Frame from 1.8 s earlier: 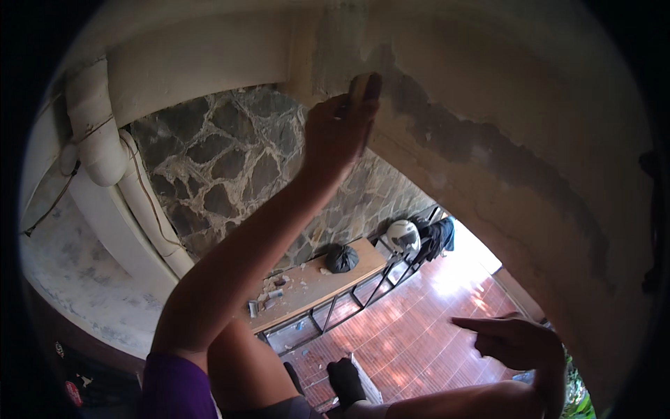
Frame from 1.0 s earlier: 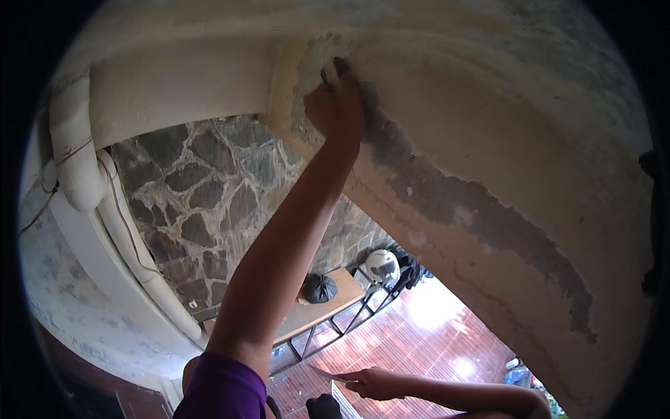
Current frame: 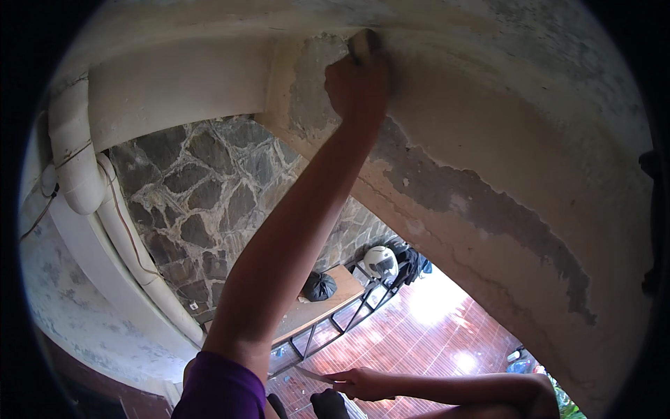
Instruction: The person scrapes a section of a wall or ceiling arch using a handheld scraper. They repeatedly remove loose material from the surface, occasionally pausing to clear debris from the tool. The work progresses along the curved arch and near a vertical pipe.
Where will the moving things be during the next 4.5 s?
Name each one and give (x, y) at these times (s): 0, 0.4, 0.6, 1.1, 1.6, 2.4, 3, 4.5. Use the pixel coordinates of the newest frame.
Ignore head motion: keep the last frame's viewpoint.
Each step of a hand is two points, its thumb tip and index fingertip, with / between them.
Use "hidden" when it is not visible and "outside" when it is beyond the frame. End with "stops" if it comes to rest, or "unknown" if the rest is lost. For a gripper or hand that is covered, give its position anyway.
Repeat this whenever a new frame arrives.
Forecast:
sandpaper-wrapped wooden block: (365, 50) (387, 76) (345, 83) (333, 114) (338, 116) (345, 107) (356, 112) (354, 110)
metal putty scraper: (321, 378) (320, 378) (322, 376) (323, 377) (327, 373) (337, 367) (332, 370) (331, 358)
left hand: (392, 54)/(381, 77) (392, 76)/(367, 87) (371, 89)/(353, 100) (347, 121)/(327, 126) (341, 126)/(326, 127) (350, 115)/(329, 106) (350, 119)/(328, 109) (352, 131)/(344, 109)
right hand: (334, 386)/(322, 380) (332, 386)/(320, 380) (334, 384)/(323, 380) (335, 385)/(322, 378) (340, 380)/(328, 373) (348, 374)/(338, 368) (343, 376)/(334, 370) (344, 366)/(334, 358)

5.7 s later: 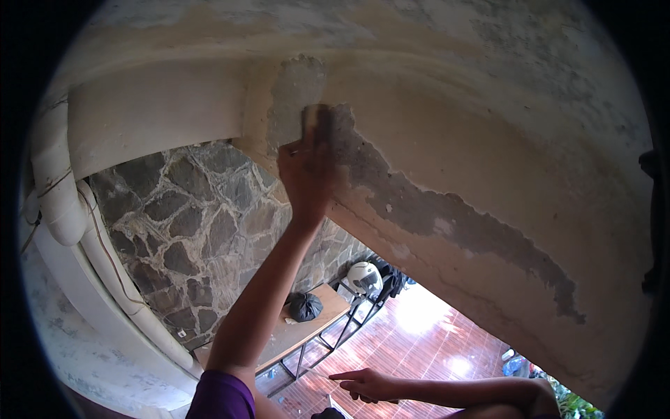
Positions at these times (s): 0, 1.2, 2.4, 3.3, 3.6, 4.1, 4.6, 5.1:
sandpaper-wrapped wooden block: (317, 130) (316, 134) (293, 145) (279, 137) (278, 136) (284, 148) (272, 143) (275, 150)
metal putty scraper: (328, 377) (329, 376) (326, 379) (351, 372) (311, 404) (284, 414) (290, 414) (291, 411)
left hand: (334, 154)/(320, 132) (328, 157)/(320, 138) (299, 151)/(289, 145) (290, 144)/(280, 136) (283, 146)/(279, 138) (281, 147)/(276, 139) (279, 147)/(274, 143) (273, 152)/(266, 145)
right hand: (341, 384)/(329, 376) (341, 383)/(329, 376) (339, 386)/(328, 381) (361, 379)/(352, 375) (330, 417)/(317, 406) outside/(291, 418) outside (303, 417)/outside

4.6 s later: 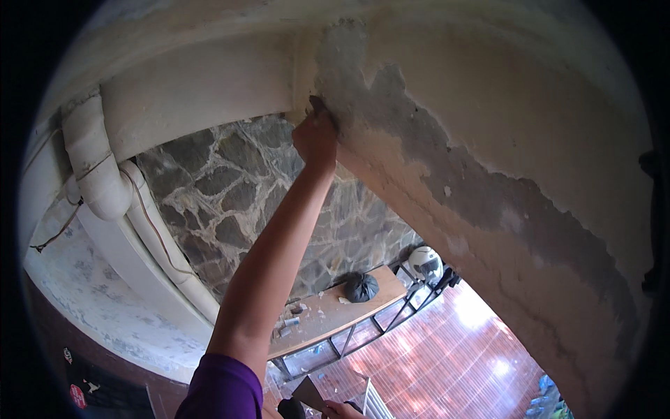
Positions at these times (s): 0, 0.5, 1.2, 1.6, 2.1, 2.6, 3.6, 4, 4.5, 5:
sandpaper-wrapped wooden block: (322, 115) (327, 123) (316, 129) (324, 122) (328, 113) (340, 116) (348, 123) (339, 127) (358, 126) (361, 131)
left hand: (331, 119)/(325, 115) (324, 124)/(318, 117) (321, 127)/(321, 125) (330, 125)/(325, 120) (329, 111)/(330, 109) (343, 114)/(334, 108) (349, 122)/(341, 119) (349, 128)/(339, 125) (357, 133)/(343, 126) (367, 134)/(351, 126)

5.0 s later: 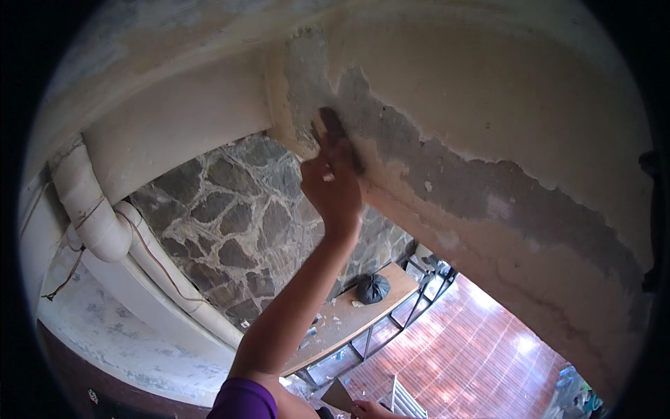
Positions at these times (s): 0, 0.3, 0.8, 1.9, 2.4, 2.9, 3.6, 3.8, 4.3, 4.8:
sandpaper-wrapped wooden block: (338, 138) (340, 127) (337, 137) (386, 101) (348, 54) (347, 67) (306, 59) (298, 65) (278, 75) (279, 82)
metal putty scraper: (341, 399) (341, 400) (342, 399) (341, 399) (342, 398) (347, 396) (353, 394) (351, 395) (354, 392) (359, 389)
left hand: (343, 140)/(327, 134) (349, 139)/(334, 135) (352, 152)/(335, 141) (403, 129)/(384, 121) (376, 68)/(359, 60) (353, 55)/(342, 54) (304, 48)/(305, 61) (294, 55)/(301, 70) (283, 68)/(277, 80) (278, 70)/(278, 82)
right hand: (352, 406)/(352, 413) (350, 407)/(352, 415) (351, 407)/(349, 410) (350, 407)/(351, 413) (352, 407)/(353, 414) (356, 404)/(354, 407) (362, 402)/(358, 407) (361, 404)/(357, 408) (363, 401)/(358, 400) (366, 399)/(360, 399)

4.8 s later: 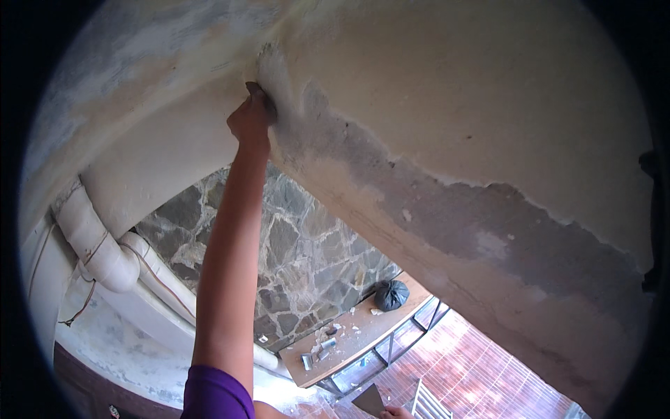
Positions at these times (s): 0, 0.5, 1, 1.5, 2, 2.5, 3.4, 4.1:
sandpaper-wrapped wooden block: (262, 101) (269, 170) (380, 337) (326, 333) (307, 313) (286, 314) (305, 309) (285, 356)
metal putty scraper: (373, 403) (373, 403) (393, 354) (363, 369) (370, 342) (311, 371) (325, 318) (311, 363)
left hand: (258, 89)/(261, 101) (265, 159)/(269, 171) (375, 337)/(375, 345) (321, 329)/(329, 334) (294, 307)/(305, 305) (283, 314)/(289, 308) (299, 312)/(304, 300) (295, 339)/(300, 343)
right hand: (380, 413)/(375, 412) (381, 410)/(375, 409) (393, 374)/(387, 373) (375, 391)/(373, 374) (383, 365)/(379, 350) (331, 389)/(321, 373) (341, 354)/(334, 333) (346, 371)/(325, 354)

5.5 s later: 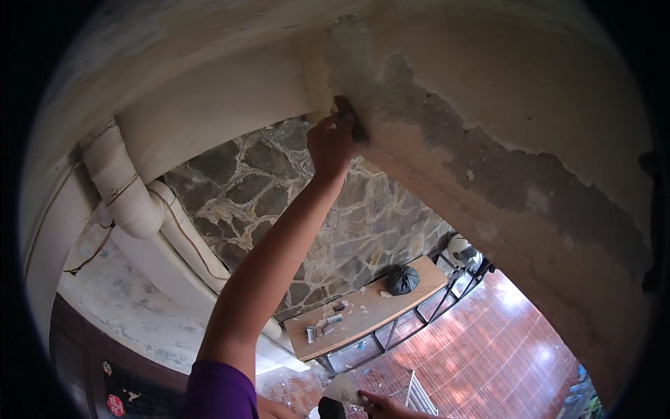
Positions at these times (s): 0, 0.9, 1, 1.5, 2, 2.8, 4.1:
sandpaper-wrapped wooden block: (350, 118) (319, 117) (325, 116) (325, 117) (334, 109) (222, 329) outside
metal putty scraper: (348, 393) (355, 389) (355, 390) (356, 390) (352, 400) (350, 402) (404, 395)
left hand: (346, 117)/(340, 113) (320, 110)/(321, 115) (323, 108)/(322, 114) (325, 110)/(316, 105) (330, 101)/(328, 107) (216, 331)/(223, 326) outside
right hand: (368, 404)/(360, 390) (374, 406)/(368, 390) (374, 407)/(368, 390) (374, 406)/(369, 388) (374, 412)/(367, 397) (370, 415)/(363, 399) (397, 407)/(394, 410)

